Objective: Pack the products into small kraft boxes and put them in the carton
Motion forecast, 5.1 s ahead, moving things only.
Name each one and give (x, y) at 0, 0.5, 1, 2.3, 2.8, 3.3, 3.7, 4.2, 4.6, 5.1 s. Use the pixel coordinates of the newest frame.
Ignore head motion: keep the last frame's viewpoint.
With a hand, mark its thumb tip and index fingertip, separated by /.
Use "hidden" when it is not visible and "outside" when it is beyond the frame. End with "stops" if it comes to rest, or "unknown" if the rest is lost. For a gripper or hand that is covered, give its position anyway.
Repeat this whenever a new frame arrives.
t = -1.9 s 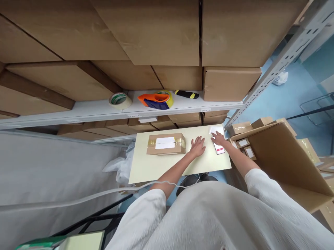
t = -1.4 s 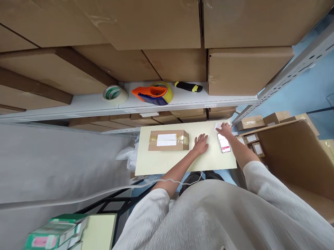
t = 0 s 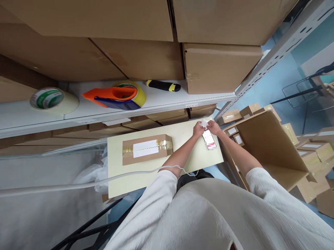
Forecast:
white adhesive label: (204, 124) (205, 124) (204, 125) (201, 123) (199, 124) (198, 125) (196, 126) (188, 127) (183, 133) (157, 144)
white label backing paper: (204, 124) (204, 124) (204, 125) (210, 121) (212, 122) (213, 122) (212, 122) (206, 125) (209, 125) (209, 125)
left hand: (205, 128)/(202, 123) (205, 126)/(201, 121) (203, 128)/(203, 122) (195, 130)/(194, 126) (192, 130)/(190, 126) (190, 131)/(188, 127) (188, 132)/(186, 128) (189, 132)/(186, 128) (180, 137)/(176, 131) (150, 150)/(146, 142)
right hand: (208, 127)/(207, 125) (207, 126)/(205, 126) (206, 127)/(204, 127) (218, 123)/(217, 124) (222, 124)/(221, 125) (223, 125)/(222, 126) (223, 126)/(222, 127) (218, 128)/(217, 128) (197, 135)/(197, 131) (171, 148)/(170, 142)

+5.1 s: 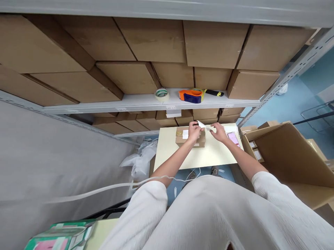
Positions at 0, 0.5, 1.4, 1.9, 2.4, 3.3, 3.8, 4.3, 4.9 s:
small taped kraft box: (189, 137) (189, 137) (191, 136) (191, 137) (191, 136) (206, 137) (251, 144) (296, 157) (288, 157)
white adhesive label: (204, 126) (192, 133) (191, 134) (192, 135) (190, 134) (207, 135) (252, 143) (296, 156) (288, 157)
left hand: (199, 128)/(197, 123) (183, 135)/(182, 127) (182, 136)/(184, 133) (182, 137)/(184, 134) (183, 139)/(186, 134) (201, 145)/(199, 133) (244, 155)/(245, 140) (287, 158)/(290, 148) (279, 154)/(285, 147)
right hand: (211, 131)/(211, 127) (200, 136)/(200, 135) (198, 134)/(200, 131) (198, 135)/(198, 133) (193, 143)/(197, 133) (210, 147)/(215, 136) (257, 160)/(268, 149) (296, 172)/(316, 166) (293, 167)/(309, 165)

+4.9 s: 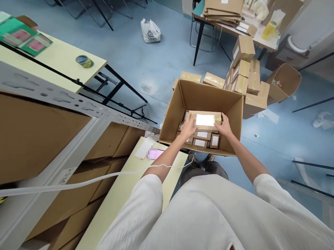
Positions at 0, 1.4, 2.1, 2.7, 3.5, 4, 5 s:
small taped kraft box: (205, 121) (187, 119) (188, 119) (188, 119) hidden hidden hidden
white adhesive label: (205, 120) (187, 119) (188, 118) (188, 118) hidden hidden hidden
left hand: (198, 127)/(196, 115) (185, 127)/(186, 122) (192, 122)/(192, 117) (199, 131)/(198, 122) (181, 168)/(174, 159) (145, 233)/(137, 224) outside
right hand: (214, 125)/(220, 112) (191, 125)/(192, 121) (198, 121)/(198, 118) (207, 125)/(205, 124) (187, 153)/(182, 151) (148, 212)/(144, 210) outside

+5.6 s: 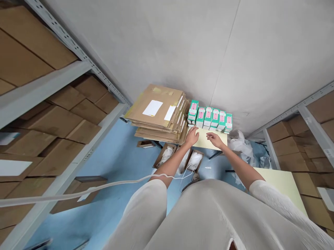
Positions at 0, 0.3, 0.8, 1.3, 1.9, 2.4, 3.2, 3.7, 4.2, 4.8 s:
green product box: (194, 110) (194, 110) (192, 109) (193, 108) (223, 118) (261, 151) (286, 195) (282, 194) (285, 193) (292, 195)
left hand: (197, 133)/(199, 128) (194, 128)/(195, 123) (191, 116)/(190, 110) (192, 115)/(192, 114) (218, 126)/(219, 122) (253, 156)/(255, 152) (278, 196)/(278, 192) (283, 191)/(283, 188) (290, 192)/(291, 188) (293, 194)/(298, 190)
right hand: (207, 136)/(206, 135) (202, 129)/(201, 129) (196, 114)/(195, 115) (194, 113)/(193, 112) (221, 128)/(221, 122) (261, 160)/(259, 154) (289, 204)/(285, 197) (294, 201)/(289, 198) (303, 199)/(295, 195) (299, 196)/(304, 200)

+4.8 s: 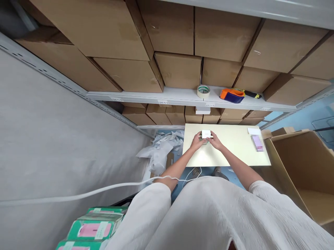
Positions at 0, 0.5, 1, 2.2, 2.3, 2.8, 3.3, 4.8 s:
right hand: (207, 137)/(209, 130) (206, 139)/(205, 131) (206, 140)/(204, 135) (205, 137)/(206, 133) (206, 137)/(206, 133) (212, 135)/(209, 131) (211, 135)/(208, 134) (202, 140)/(204, 135)

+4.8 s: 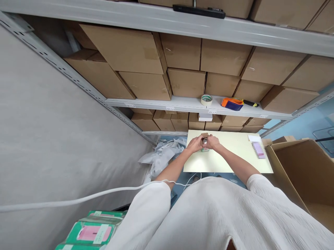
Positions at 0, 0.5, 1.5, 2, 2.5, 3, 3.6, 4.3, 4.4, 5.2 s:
pink bottle: (205, 142) (208, 137) (210, 130) (209, 129) (211, 128) (210, 128) (210, 129) stops
left hand: (204, 146)/(205, 138) (205, 145)/(204, 133) (210, 138)/(208, 130) (213, 138)/(209, 131) (213, 140)/(210, 129) (213, 140)/(209, 128) (212, 140)/(209, 128) (212, 139)/(210, 131) (212, 139)/(210, 130) (207, 128)/(209, 131)
right hand: (205, 145)/(207, 140) (207, 134)/(212, 131) (212, 123)/(215, 123) (209, 133)/(210, 129) (208, 131)/(210, 130) (209, 132)/(210, 128) (209, 132)/(210, 128) (208, 132)/(212, 128) (209, 131)/(211, 128) (210, 128)/(212, 129)

